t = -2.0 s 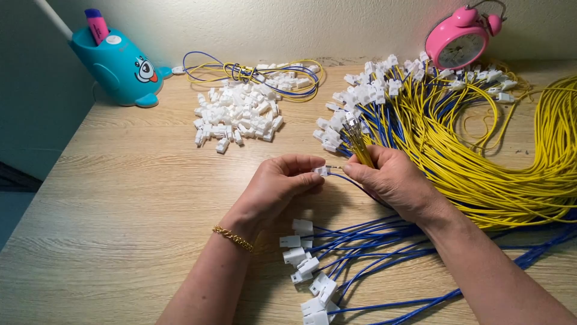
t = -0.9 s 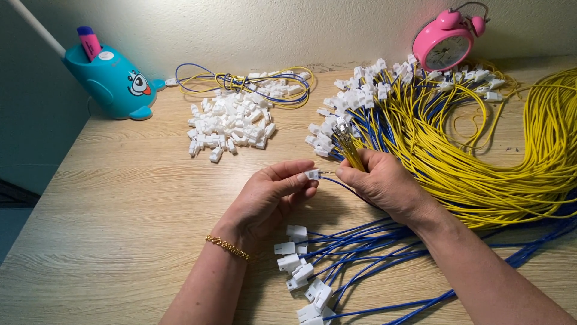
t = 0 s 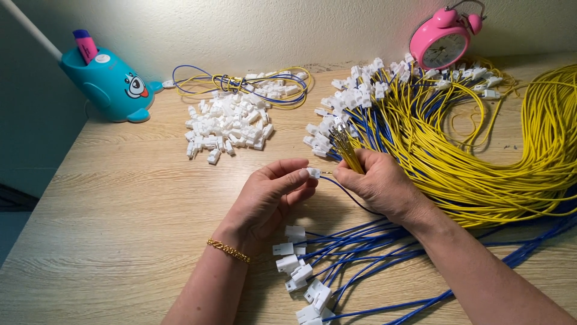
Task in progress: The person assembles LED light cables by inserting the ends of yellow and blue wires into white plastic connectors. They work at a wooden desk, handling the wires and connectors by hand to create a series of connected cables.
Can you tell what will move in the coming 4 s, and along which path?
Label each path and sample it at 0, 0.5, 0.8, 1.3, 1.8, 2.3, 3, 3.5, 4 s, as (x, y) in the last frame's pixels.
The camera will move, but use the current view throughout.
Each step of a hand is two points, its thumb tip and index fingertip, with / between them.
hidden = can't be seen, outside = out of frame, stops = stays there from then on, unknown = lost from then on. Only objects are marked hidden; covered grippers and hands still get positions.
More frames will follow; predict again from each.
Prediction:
bunch of yellow wires with metal terminals: (347, 153) (347, 155) (347, 154) (346, 155) (344, 155) (342, 155) (339, 158) (339, 161) (337, 163)
white connector on blue wire: (313, 172) (319, 176) (320, 176) (323, 179) (318, 174) (319, 175) (311, 181) (312, 184) (313, 187)
left hand: (306, 172)/(307, 164) (315, 175)/(314, 167) (315, 176)/(314, 167) (321, 180)/(319, 171) (314, 175)/(312, 165) (316, 174)/(313, 166) (310, 155)/(318, 151) (320, 165)/(324, 172) (312, 173)/(313, 177)
right hand: (336, 174)/(342, 172) (336, 176)/(341, 172) (336, 175)/(341, 172) (335, 178)/(339, 176) (330, 174)/(342, 186) (331, 174)/(343, 185) (326, 170)/(339, 192) (328, 178)/(339, 190) (327, 181)/(341, 192)

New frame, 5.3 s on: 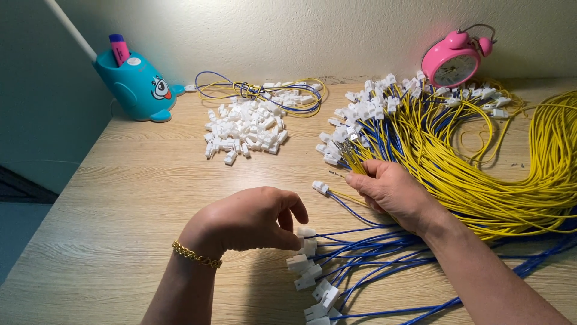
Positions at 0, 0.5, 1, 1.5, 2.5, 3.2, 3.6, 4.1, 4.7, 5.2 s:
bunch of yellow wires with metal terminals: (353, 161) (356, 160) (346, 173) (342, 181) (352, 170) (350, 173) (350, 174) (348, 173) (363, 154) (368, 144)
white connector on blue wire: (307, 234) (302, 188) (310, 183) (316, 185) (321, 181) (329, 184) (332, 187) (332, 187) (329, 184) (325, 184)
left hand: (296, 245)/(301, 226) (304, 189)/(308, 179) (308, 169)/(313, 178) (312, 165)/(316, 181) (316, 174)/(323, 182) (324, 178)/(329, 183) (327, 179)/(331, 184) (328, 181)/(332, 185) (327, 179)/(329, 180) (319, 167)/(318, 161)
right hand: (345, 179)/(354, 185) (341, 171)/(349, 181) (341, 181)/(341, 179) (337, 193)/(339, 190) (346, 182)/(351, 184) (344, 182)/(351, 187) (344, 185)/(351, 189) (344, 186)/(347, 190) (346, 165)/(351, 176) (362, 150)/(361, 167)

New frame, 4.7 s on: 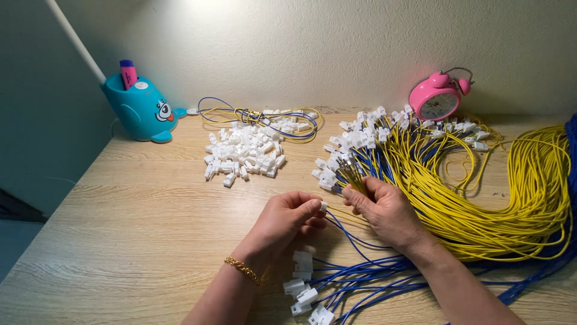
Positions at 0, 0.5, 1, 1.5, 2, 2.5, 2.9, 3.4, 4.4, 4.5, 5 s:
bunch of yellow wires with metal terminals: (355, 180) (360, 171) (341, 193) (348, 185) (346, 186) (349, 184) (349, 185) (351, 183) (347, 189) stops
left hand: (321, 202)/(323, 203) (315, 190)/(313, 185) (327, 191)/(326, 194) (326, 193)/(327, 195) (326, 193)/(325, 199) (327, 194)/(325, 203) (331, 200)/(328, 202) (333, 201)/(330, 199) (335, 204)/(331, 209) stops
right hand: (340, 189)/(344, 199) (355, 175)/(353, 192) (334, 205)/(344, 218) (340, 198)/(345, 209) (339, 200)/(340, 211) (341, 197)/(343, 206) (339, 202)/(344, 207) (343, 196)/(341, 199) (339, 204)/(340, 211) (338, 205)/(346, 215) (338, 211)/(337, 212)

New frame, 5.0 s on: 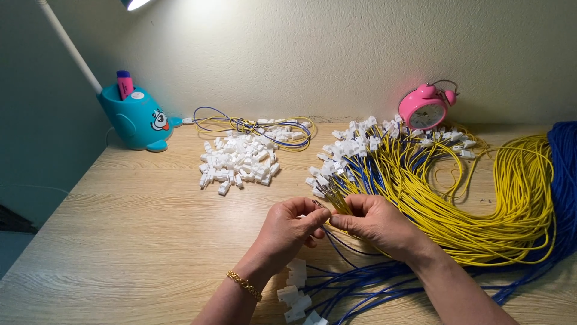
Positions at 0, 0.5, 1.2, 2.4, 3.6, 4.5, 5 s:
left hand: (330, 212)/(325, 218) (328, 213)/(326, 218) (329, 213)/(326, 218) (330, 214)/(328, 220) (330, 214)/(328, 221) (320, 202)/(319, 207) (320, 203)/(318, 206)
right hand: (331, 219)/(330, 220) (332, 213)/(325, 212) (333, 213)/(333, 213) (335, 209)/(346, 221) (334, 210)/(343, 222) (336, 209)/(339, 216) (329, 207)/(345, 223)

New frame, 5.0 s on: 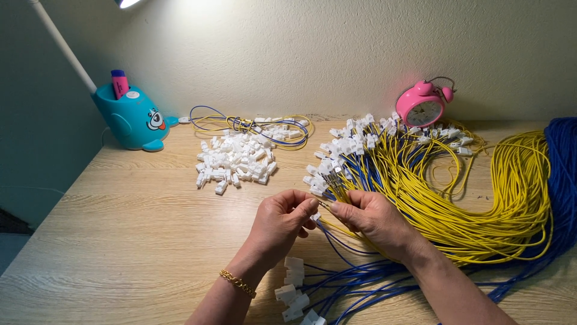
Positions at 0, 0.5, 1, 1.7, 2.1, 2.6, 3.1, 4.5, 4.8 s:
right hand: (326, 205)/(342, 221) (320, 210)/(331, 219) (323, 211)/(334, 217) (329, 209)/(340, 221) (326, 213)/(337, 218) (324, 210)/(337, 217) (331, 196)/(337, 206) (328, 205)/(328, 213) (324, 207)/(328, 213)

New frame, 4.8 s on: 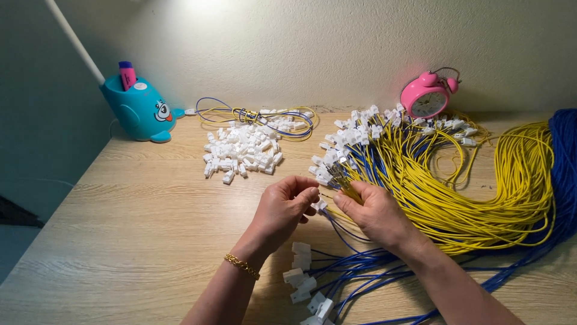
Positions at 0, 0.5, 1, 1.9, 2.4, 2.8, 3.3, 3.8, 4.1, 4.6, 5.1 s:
bunch of yellow wires with metal terminals: (348, 188) (341, 199) (333, 209) (348, 195) (349, 196) (349, 196) (349, 195) (348, 194) (347, 195) stops
white connector on blue wire: (301, 249) (301, 249) (301, 239) (313, 205) (313, 205) (314, 207) (315, 207) (317, 207) (319, 208) (322, 210) (326, 212)
left hand: (318, 189)/(318, 186) (297, 218)/(301, 209) (306, 245)/(307, 234) (310, 202)/(317, 200) (310, 196)/(319, 205) (311, 196)/(320, 210) (314, 195)/(322, 212) (316, 195)/(324, 212) (318, 195)/(324, 211) (323, 196)/(327, 209) (328, 200)/(331, 211)
right hand: (329, 194)/(333, 201) (327, 205)/(331, 223) (322, 223)/(329, 238) (333, 211)/(338, 220) (336, 209)/(338, 217) (338, 210)/(339, 216) (333, 210)/(337, 217) stops

